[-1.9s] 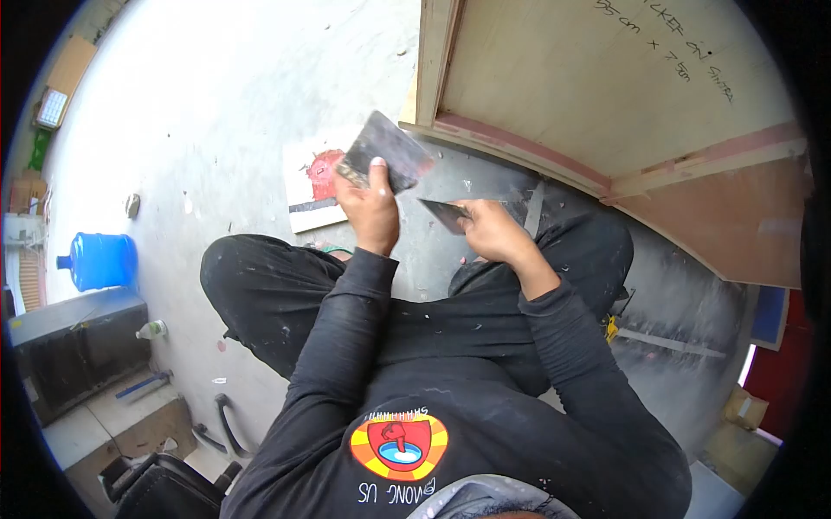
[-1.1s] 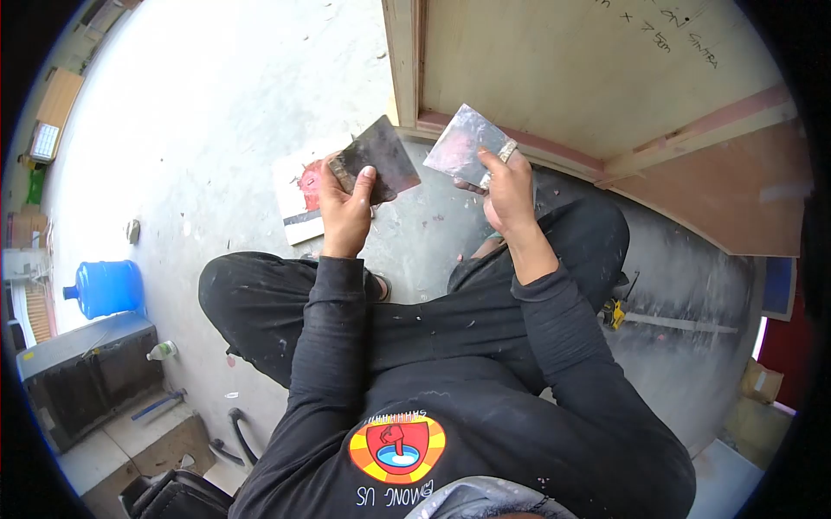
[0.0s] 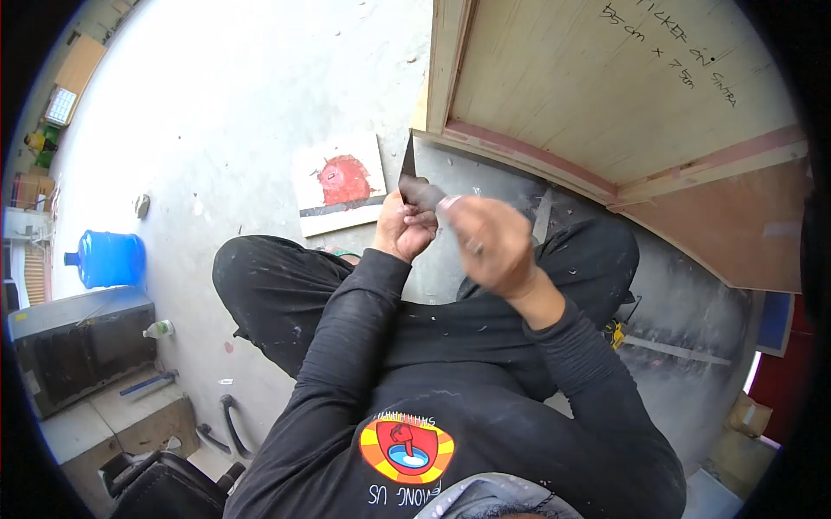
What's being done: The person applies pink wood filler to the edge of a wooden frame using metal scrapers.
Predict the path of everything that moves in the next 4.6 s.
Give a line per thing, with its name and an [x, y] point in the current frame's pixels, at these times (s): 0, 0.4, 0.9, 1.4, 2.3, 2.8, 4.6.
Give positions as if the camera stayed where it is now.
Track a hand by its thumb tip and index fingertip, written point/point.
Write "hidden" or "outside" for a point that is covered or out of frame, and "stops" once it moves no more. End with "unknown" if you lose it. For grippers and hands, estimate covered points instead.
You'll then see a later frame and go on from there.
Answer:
large square metal scraper: [408, 169] [412, 208] [414, 175] [420, 178] [403, 174] [436, 182] [443, 182]
smaller pink-stained metal scraper: [428, 196] [483, 164] [469, 197] [490, 167] [650, 342] [573, 405] hidden
left hand: [407, 175]/[413, 179] [405, 174]/[421, 196] [417, 175]/[408, 158] [421, 180]/[405, 159] [400, 169]/[393, 162] [444, 184]/[430, 171] [449, 184]/[420, 156]
right hand: [455, 222]/[449, 204] [490, 173]/[485, 156] [477, 183]/[468, 174] [504, 170]/[512, 153] [650, 344]/[657, 335] [557, 417]/[572, 398] [513, 335]/[513, 324]

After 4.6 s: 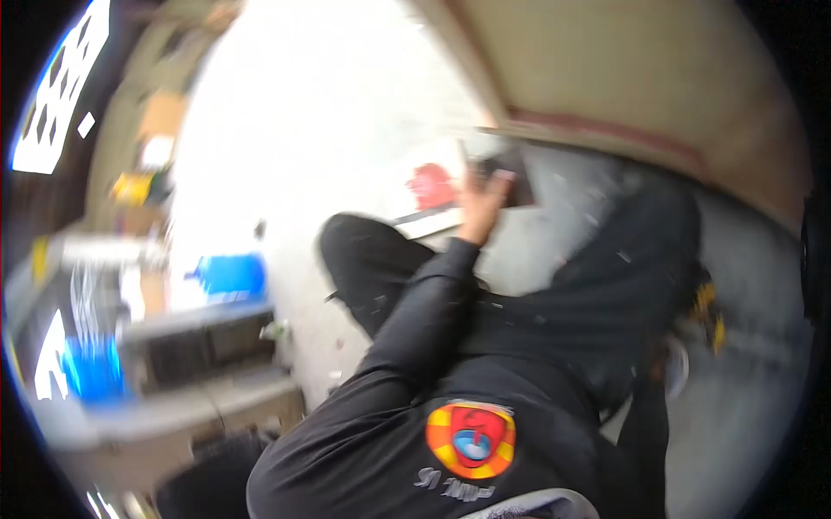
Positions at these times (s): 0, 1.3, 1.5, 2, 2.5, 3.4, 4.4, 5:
large square metal scraper: [501, 174] [493, 174] [501, 172] [504, 174] [498, 177] [505, 180] [502, 183] [513, 186]
smaller pink-stained metal scraper: hidden hidden [651, 366] [665, 381] hidden hidden hidden hidden
left hand: [505, 175]/[478, 154] [504, 178]/[473, 158] [493, 168]/[489, 162] [496, 177]/[493, 165] [488, 172]/[489, 168] [498, 171]/[494, 165] [497, 175]/[492, 169] [507, 179]/[503, 174]
right hand: [607, 330]/[608, 319] [663, 354]/[675, 341] [659, 369]/[663, 369] [673, 392]/[669, 394] [644, 359]/[647, 361] [649, 353]/[650, 354] [641, 344]/[641, 343] [641, 347]/[641, 347]

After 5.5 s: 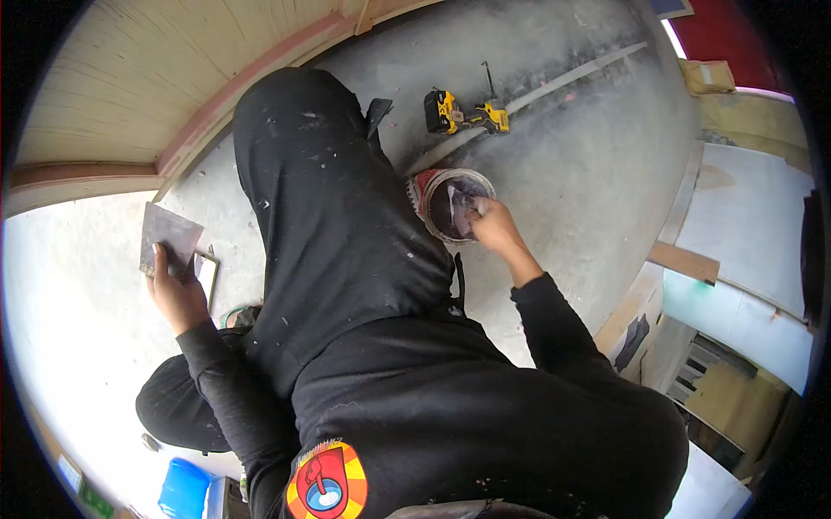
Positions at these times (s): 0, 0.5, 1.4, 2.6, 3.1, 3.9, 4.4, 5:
large square metal scraper: [169, 240] [118, 252] [109, 297] [132, 284] [98, 310] [112, 291] stops
smaller pink-stained metal scraper: [460, 210] [388, 67] [105, 269] [122, 211] [133, 246] [94, 260] [130, 271] [102, 253]
left hand: [152, 250]/[158, 241] [108, 279]/[109, 258] [110, 308]/[100, 290] [123, 296]/[114, 267] [99, 322]/[91, 317] [112, 309]/[102, 292] [113, 310]/[102, 305] [113, 308]/[102, 295]
right hand: [467, 213]/[468, 206] [429, 75]/[410, 41] [141, 260]/[110, 292] [119, 201]/[114, 195] [133, 230]/[124, 220] [104, 264]/[84, 232] [150, 260]/[114, 280] [113, 258]/[102, 247]

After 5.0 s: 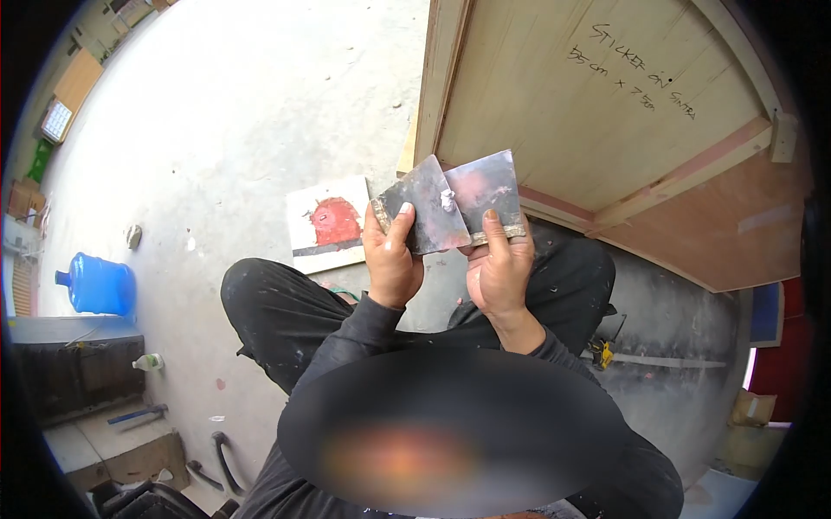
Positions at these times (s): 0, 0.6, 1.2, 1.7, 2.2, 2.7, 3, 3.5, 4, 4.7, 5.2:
large square metal scraper: [422, 208] [416, 207] [273, 110] [267, 113] [261, 115] [263, 116] [262, 114] [318, 100] [414, 149] [417, 165] [416, 169]
smaller pink-stained metal scraper: [487, 195] [469, 203] [392, 216] [343, 225] [339, 220] [333, 215] [334, 203] [402, 150] [504, 158] [483, 169] [487, 173]
left hand: [409, 207]/[402, 185] [405, 207]/[395, 195] [248, 84]/[263, 67] [238, 97]/[253, 81] [227, 108]/[244, 96] [234, 108]/[250, 98] [241, 106]/[256, 96] [303, 97]/[304, 88] [406, 143]/[403, 128] [412, 156]/[404, 139] [407, 163]/[399, 146]
right hand: [494, 211]/[491, 193] [474, 224]/[474, 197] [397, 213]/[384, 204] [354, 227]/[338, 220] [347, 230]/[332, 224] [346, 219]/[330, 216] [342, 213]/[328, 204] [410, 151]/[398, 133] [525, 195]/[497, 162] [500, 207]/[470, 180] [502, 212]/[471, 178]

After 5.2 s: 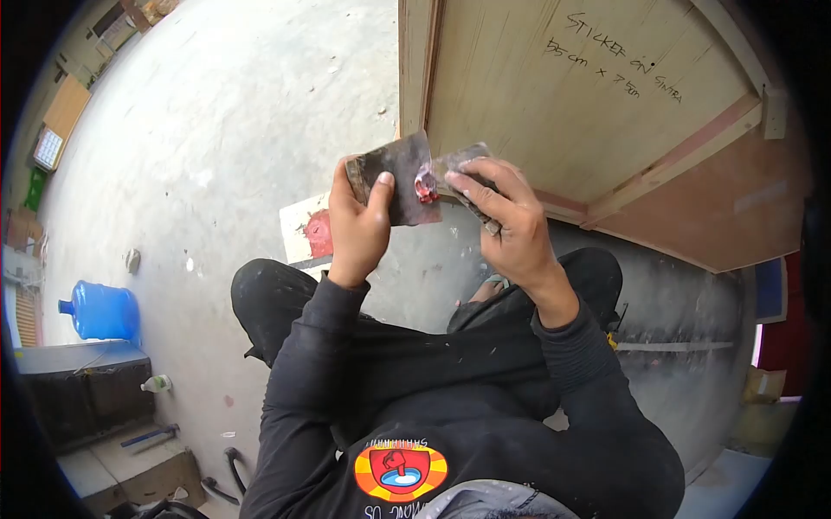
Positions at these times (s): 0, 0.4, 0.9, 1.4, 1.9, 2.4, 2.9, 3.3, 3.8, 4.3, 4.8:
large square metal scraper: [395, 179] [383, 172] [380, 165] [382, 159] [388, 174] [386, 175] [388, 175] [337, 160] [387, 172] [397, 175] [399, 185]
smaller pink-stained metal scraper: [465, 178] [472, 179] [463, 189] [431, 249] [446, 186] [451, 178] [455, 161] [451, 203] [451, 220] [454, 186] [456, 192]
left hand: [385, 174]/[376, 158] [373, 169]/[362, 154] [366, 166]/[358, 150] [364, 166]/[342, 147] [375, 173]/[370, 155] [373, 173]/[365, 156] [380, 177]/[365, 157] [317, 161]/[308, 143] [367, 171]/[368, 146] [382, 175]/[375, 157] [397, 189]/[381, 169]
right hand: [484, 215]/[449, 184] [489, 221]/[456, 186] [485, 225]/[454, 194] [450, 273]/[417, 258] [464, 222]/[435, 191] [479, 218]/[439, 187] [488, 203]/[454, 172] [452, 227]/[435, 198] [467, 240]/[444, 219] [471, 227]/[444, 194] [482, 229]/[447, 207]

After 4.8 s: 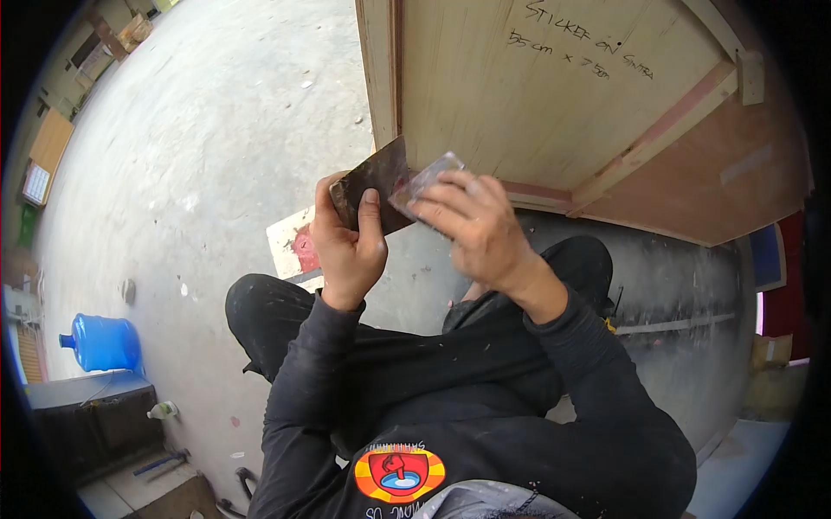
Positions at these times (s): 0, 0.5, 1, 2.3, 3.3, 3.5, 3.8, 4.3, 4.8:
large square metal scraper: [374, 188] [400, 203] [401, 203] [449, 222] [648, 95] [687, 71] [701, 58] [703, 57] [709, 77]
smaller pink-stained metal scraper: [430, 189] [441, 182] [453, 180] [490, 206] [520, 213] [529, 235] [533, 233] [537, 238] [524, 239]
left hand: [373, 192]/[355, 174] [387, 198]/[394, 185] [393, 197]/[384, 178] [426, 222]/[413, 206] [649, 100]/[644, 94] [690, 74]/[683, 67] [703, 62]/[700, 58] [705, 65]/[703, 60] [705, 79]/[709, 68]
right hand: [459, 223]/[422, 205] [456, 218]/[433, 185] [484, 211]/[447, 187] [489, 230]/[488, 182] [531, 236]/[513, 209] [537, 248]/[519, 225] [541, 245]/[525, 228] [548, 248]/[531, 232] [536, 247]/[516, 234]

